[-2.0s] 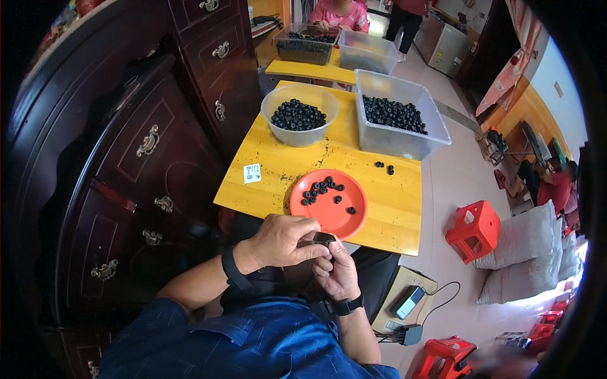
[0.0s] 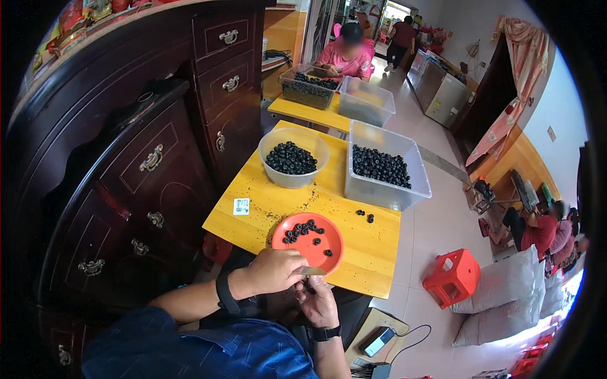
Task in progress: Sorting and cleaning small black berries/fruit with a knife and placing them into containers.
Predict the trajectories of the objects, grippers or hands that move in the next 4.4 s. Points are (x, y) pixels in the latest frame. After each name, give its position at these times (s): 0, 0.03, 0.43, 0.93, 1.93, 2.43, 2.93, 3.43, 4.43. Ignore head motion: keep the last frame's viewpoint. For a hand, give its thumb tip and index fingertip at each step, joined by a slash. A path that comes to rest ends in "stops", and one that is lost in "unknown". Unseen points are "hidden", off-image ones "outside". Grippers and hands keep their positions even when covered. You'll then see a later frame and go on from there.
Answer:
left hand: (304, 273)/(307, 264) (304, 275)/(307, 267) (298, 279)/(310, 271) (302, 283)/(312, 272) (298, 279)/(293, 272) (299, 275)/(296, 270) (302, 284)/(298, 271) (305, 284)/(295, 275) (306, 288)/(306, 281)

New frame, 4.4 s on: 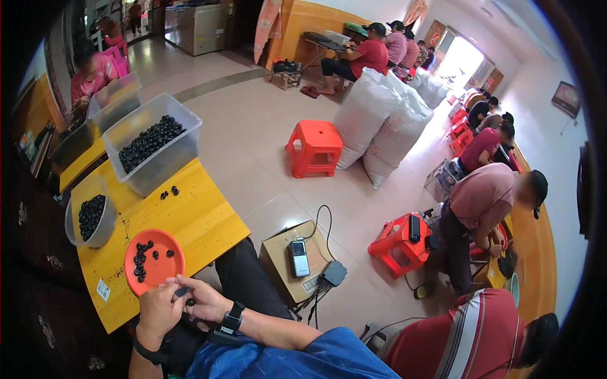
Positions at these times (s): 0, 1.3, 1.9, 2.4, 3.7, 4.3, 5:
small knife: (179, 293) (150, 318) (171, 333) (176, 293) (167, 301) (163, 292) (185, 295)
left hand: (185, 296)/(178, 291) (164, 307)/(158, 307) (168, 299)/(163, 301) (183, 295)/(178, 295) (174, 304)/(163, 304) (169, 298)/(162, 291) (191, 302)/(184, 292)
right hand: (179, 275)/(168, 279) (169, 296)/(169, 301) (175, 291)/(178, 297) (187, 281)/(188, 287) (171, 290)/(175, 292) (172, 284)/(172, 287) (181, 262)/(166, 270)

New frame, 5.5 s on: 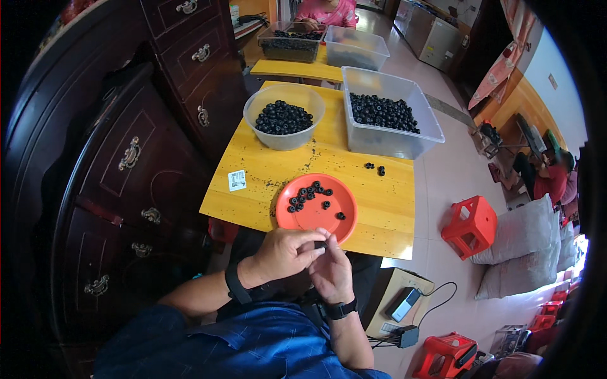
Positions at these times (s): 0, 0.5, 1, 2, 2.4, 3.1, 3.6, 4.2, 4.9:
small knife: (314, 245) (314, 246) (301, 242) (319, 245) (310, 231) (280, 198) (290, 203) (290, 199) (286, 195)
red plastic plate: (316, 208) (316, 208) (316, 208) (316, 208) (316, 208) (316, 212) (317, 220) stops
handful of black round pieces: hidden hidden hidden hidden hidden (321, 191) (313, 201) hidden hidden
left hand: (320, 250)/(325, 239) (317, 244)/(323, 230) (319, 247)/(313, 237) (327, 255)/(309, 244) (313, 237)/(311, 225) (288, 206)/(278, 198) (287, 210)/(283, 204) (287, 206)/(285, 199) (284, 204)/(283, 198)
right hand: (337, 237)/(318, 230) (332, 241)/(322, 235) (335, 240)/(321, 238) (335, 242)/(325, 241) (328, 237)/(317, 237) (329, 224)/(338, 205) (316, 216)/(319, 193) (318, 232)/(321, 215) (305, 248)/(313, 243)

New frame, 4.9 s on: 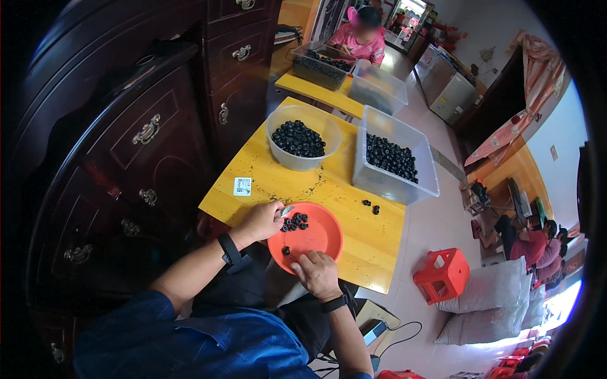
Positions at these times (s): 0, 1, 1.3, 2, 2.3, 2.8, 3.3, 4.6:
small knife: (285, 211) (281, 215) (298, 231) (302, 254) (305, 259) (302, 265) (302, 252) (303, 261)
handful of black round pieces: hidden (329, 259) (316, 260) (307, 269) hidden hidden hidden hidden
left hand: (281, 220)/(281, 213) (283, 221)/(280, 212) (297, 241)/(296, 230) (296, 258)/(293, 252) (298, 260)/(297, 254) (310, 265)/(320, 255) (308, 270)/(298, 253) (307, 272)/(297, 262)
right hand: (293, 265)/(301, 262) (347, 246)/(331, 240) (334, 252)/(320, 239) (316, 255)/(308, 251) (307, 259)/(299, 257) (319, 261)/(308, 256) (320, 262)/(313, 259) (317, 262)/(312, 262)

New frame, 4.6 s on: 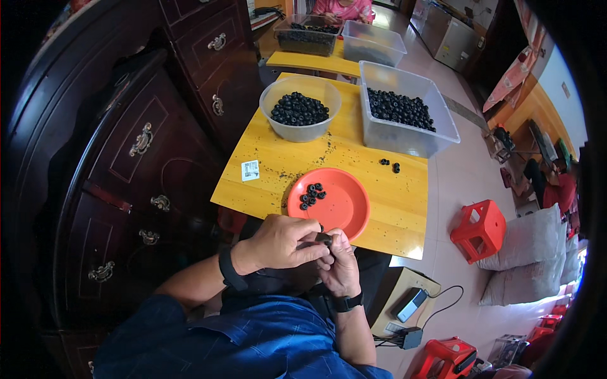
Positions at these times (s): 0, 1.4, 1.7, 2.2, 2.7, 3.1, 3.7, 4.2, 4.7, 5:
small knife: (320, 237) (307, 242) (310, 252) (288, 250) (286, 249) (297, 233) (323, 237) (325, 240) (335, 237) (341, 217)
small black round piece: hidden hidden hidden (310, 244) (310, 242) (336, 236) (328, 243) hidden hidden hidden
left hand: (326, 249)/(313, 239) (311, 245)/(317, 232) (313, 252)/(322, 235) (311, 251)/(315, 234) (311, 245)/(312, 238) (322, 240)/(320, 225) (331, 250)/(320, 235) (331, 246)/(330, 232) (339, 226)/(341, 213) (344, 215)/(348, 203)
right hand: (337, 236)/(332, 237) (320, 238)/(309, 231) (320, 238)/(310, 236) (319, 234)/(312, 238) (321, 237)/(315, 237) (348, 233)/(338, 232) (339, 237)/(333, 235) (339, 233)/(336, 235) (347, 219)/(344, 226) (352, 213)/(346, 217)

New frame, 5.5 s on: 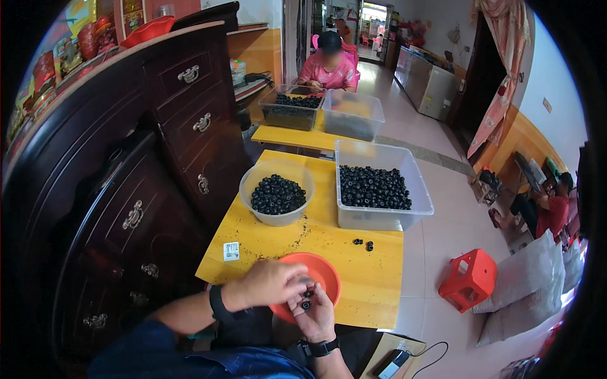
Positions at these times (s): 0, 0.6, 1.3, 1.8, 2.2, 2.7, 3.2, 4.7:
small knife: (303, 280) (297, 307) (271, 326) (260, 326) (257, 328) (255, 323) (248, 323) (259, 291)
handful of black round pieces: (306, 301) (297, 321) (283, 338) hidden hidden hidden hidden hidden
small black round piece: hidden hidden hidden (268, 322) (260, 333) (273, 290) (286, 244) hidden
left hand: (303, 282)/(305, 267) (296, 313)/(292, 309) (272, 332)/(269, 321) (263, 335)/(251, 327) (262, 345)/(243, 330) (259, 334)/(241, 323) (249, 330)/(238, 324) (229, 289)/(227, 286)
right hand: (318, 286)/(304, 279) (305, 301)/(291, 292) (281, 322)/(277, 318) (275, 325)/(273, 321) (266, 333)/(265, 327) (265, 323)/(263, 321) (294, 246)/(291, 248) (337, 278)/(330, 274)

